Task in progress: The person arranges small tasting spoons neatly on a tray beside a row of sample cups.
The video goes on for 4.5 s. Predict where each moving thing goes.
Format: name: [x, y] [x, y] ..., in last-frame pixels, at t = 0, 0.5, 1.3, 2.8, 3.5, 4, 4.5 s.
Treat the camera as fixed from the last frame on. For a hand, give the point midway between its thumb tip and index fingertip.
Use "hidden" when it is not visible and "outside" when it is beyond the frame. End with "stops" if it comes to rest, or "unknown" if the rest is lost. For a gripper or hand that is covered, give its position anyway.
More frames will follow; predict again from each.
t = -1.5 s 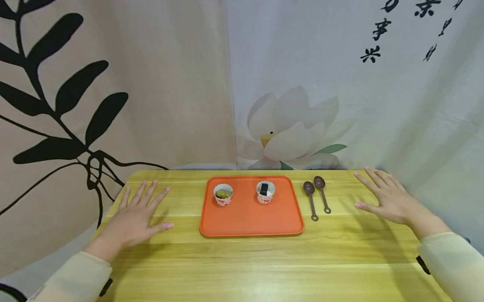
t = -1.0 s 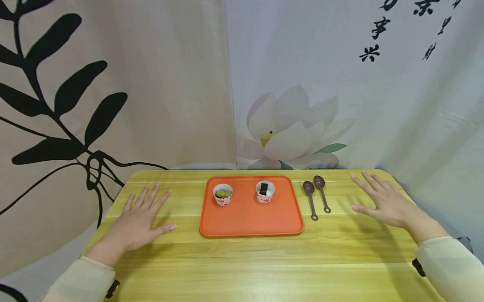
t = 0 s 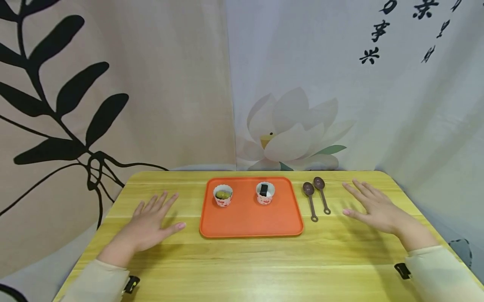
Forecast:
right hand: [339, 196] [332, 201] [322, 207] [294, 216] [288, 217] stops

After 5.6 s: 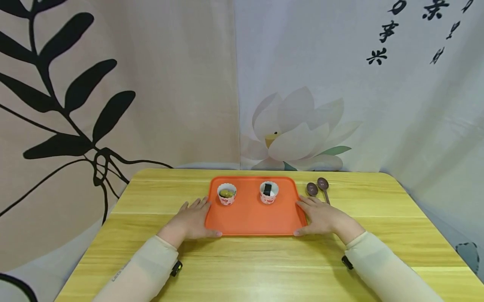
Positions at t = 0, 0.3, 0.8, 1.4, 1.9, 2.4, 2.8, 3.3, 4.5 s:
right hand: [291, 216] [291, 216] [291, 217] [291, 218] [291, 217] [296, 214] [305, 204] [314, 194] [322, 190]

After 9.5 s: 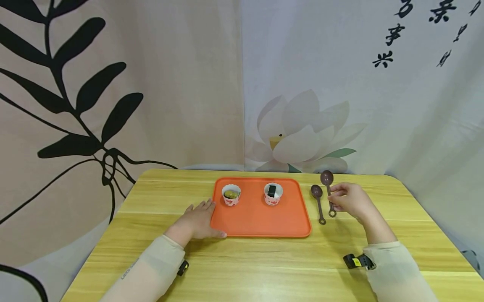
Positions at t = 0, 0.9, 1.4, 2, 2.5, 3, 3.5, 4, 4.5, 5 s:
dark brown tasting spoon: [329, 191] [319, 190] [311, 191] [301, 191] [292, 192] [283, 194] [272, 195] [265, 197] [259, 199] [255, 202]
right hand: [323, 195] [314, 193] [305, 194] [296, 195] [287, 195] [277, 195] [267, 198] [259, 199] [254, 201] [250, 205]

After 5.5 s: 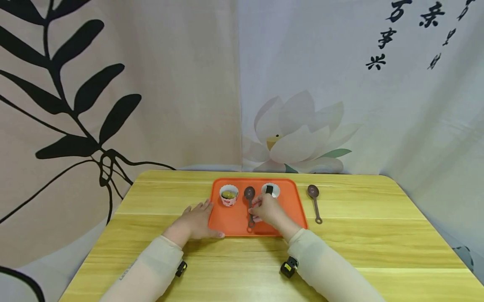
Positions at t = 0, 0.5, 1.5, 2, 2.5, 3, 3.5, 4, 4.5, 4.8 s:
right hand: [245, 208] [244, 209] [244, 210] [244, 210] [244, 211] [245, 210] [249, 208] [251, 209] [257, 205] [262, 204]

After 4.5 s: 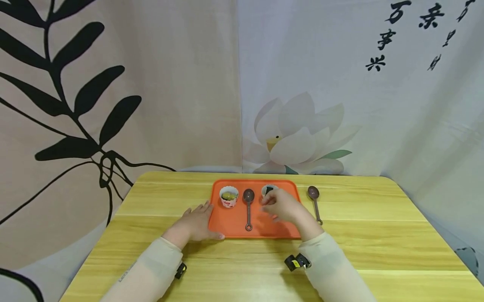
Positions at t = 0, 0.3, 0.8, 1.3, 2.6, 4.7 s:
right hand: [257, 206] [262, 205] [274, 202] [287, 196] [311, 197] [310, 207]

